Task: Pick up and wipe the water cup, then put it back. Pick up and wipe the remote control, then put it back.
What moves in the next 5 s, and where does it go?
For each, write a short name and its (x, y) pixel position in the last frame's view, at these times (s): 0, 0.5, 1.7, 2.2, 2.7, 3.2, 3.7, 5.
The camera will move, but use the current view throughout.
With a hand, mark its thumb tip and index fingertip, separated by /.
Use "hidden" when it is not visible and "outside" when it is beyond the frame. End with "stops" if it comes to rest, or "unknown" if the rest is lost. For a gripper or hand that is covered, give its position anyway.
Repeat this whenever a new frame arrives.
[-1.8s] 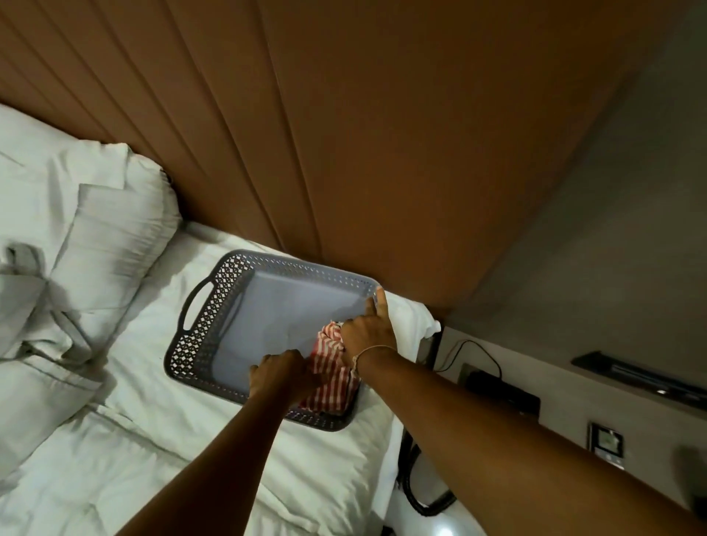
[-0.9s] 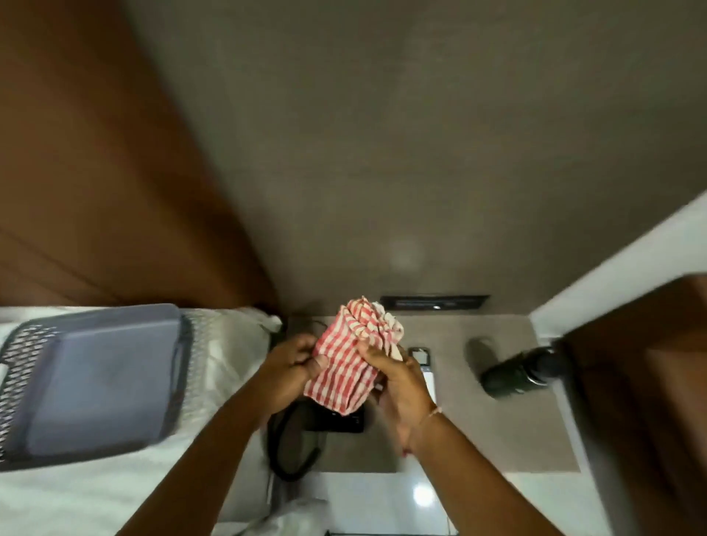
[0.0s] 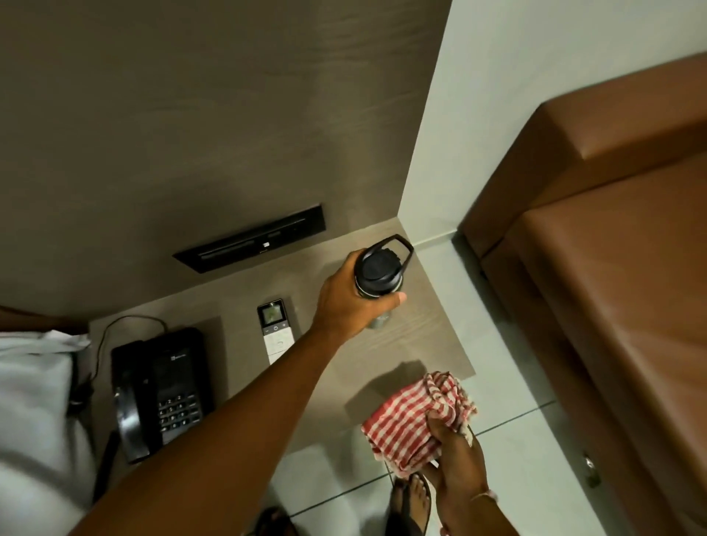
red and white checkered rag: (418, 422) (523, 384) hidden hidden hidden hidden outside (441, 395)
green water bottle with black lid: (379, 285) (347, 335) outside hidden hidden hidden (82, 137) (358, 298)
left hand: (407, 301)/(381, 257) (343, 255)/(328, 237) unknown
right hand: (426, 413)/(433, 405) (555, 373)/(567, 335) unknown

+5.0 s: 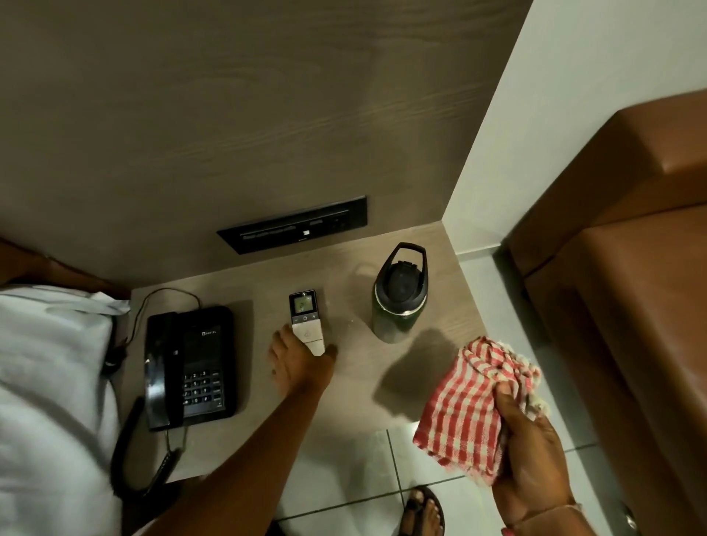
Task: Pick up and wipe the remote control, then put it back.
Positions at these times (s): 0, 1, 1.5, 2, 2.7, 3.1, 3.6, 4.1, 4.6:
red and white checkered rag: (475, 409) hidden hidden hidden hidden (341, 441) (373, 407) (369, 415) (354, 407)
white remote control: (307, 325) hidden hidden hidden hidden (261, 349) (293, 341) stops

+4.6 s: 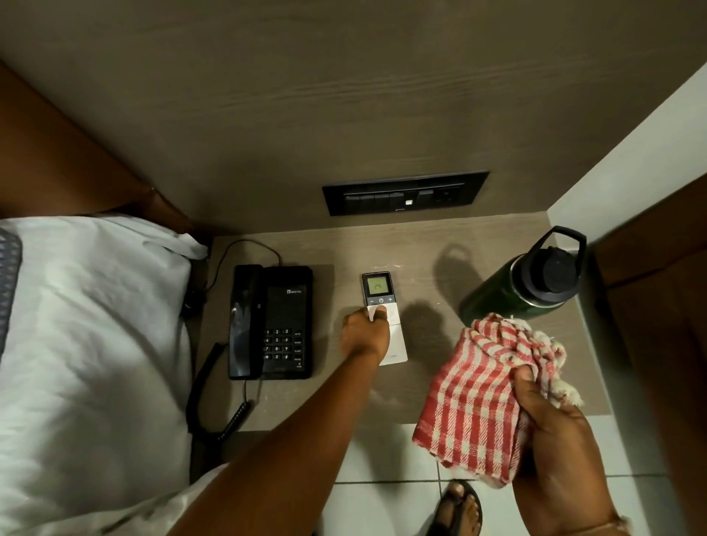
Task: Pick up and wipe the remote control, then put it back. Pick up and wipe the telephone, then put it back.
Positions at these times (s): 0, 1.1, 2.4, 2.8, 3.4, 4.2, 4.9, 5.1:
red and white checkered rag: (489, 398) (237, 286) (260, 393) (249, 285) (236, 329) (258, 377) (263, 378) (261, 315)
white remote control: (384, 317) (370, 317) stops
left hand: (379, 306)/(375, 316) (232, 331)/(239, 331) (235, 328)/(230, 289) (236, 328)/(237, 294) (232, 337)/(234, 295) (236, 330)/(233, 293) stops
right hand: (517, 366)/(506, 358) (249, 304)/(218, 278) (269, 438)/(239, 422) (252, 303)/(222, 278) (243, 368)/(222, 336) (254, 424)/(231, 392) (264, 430)/(233, 400) (281, 344)/(256, 309)

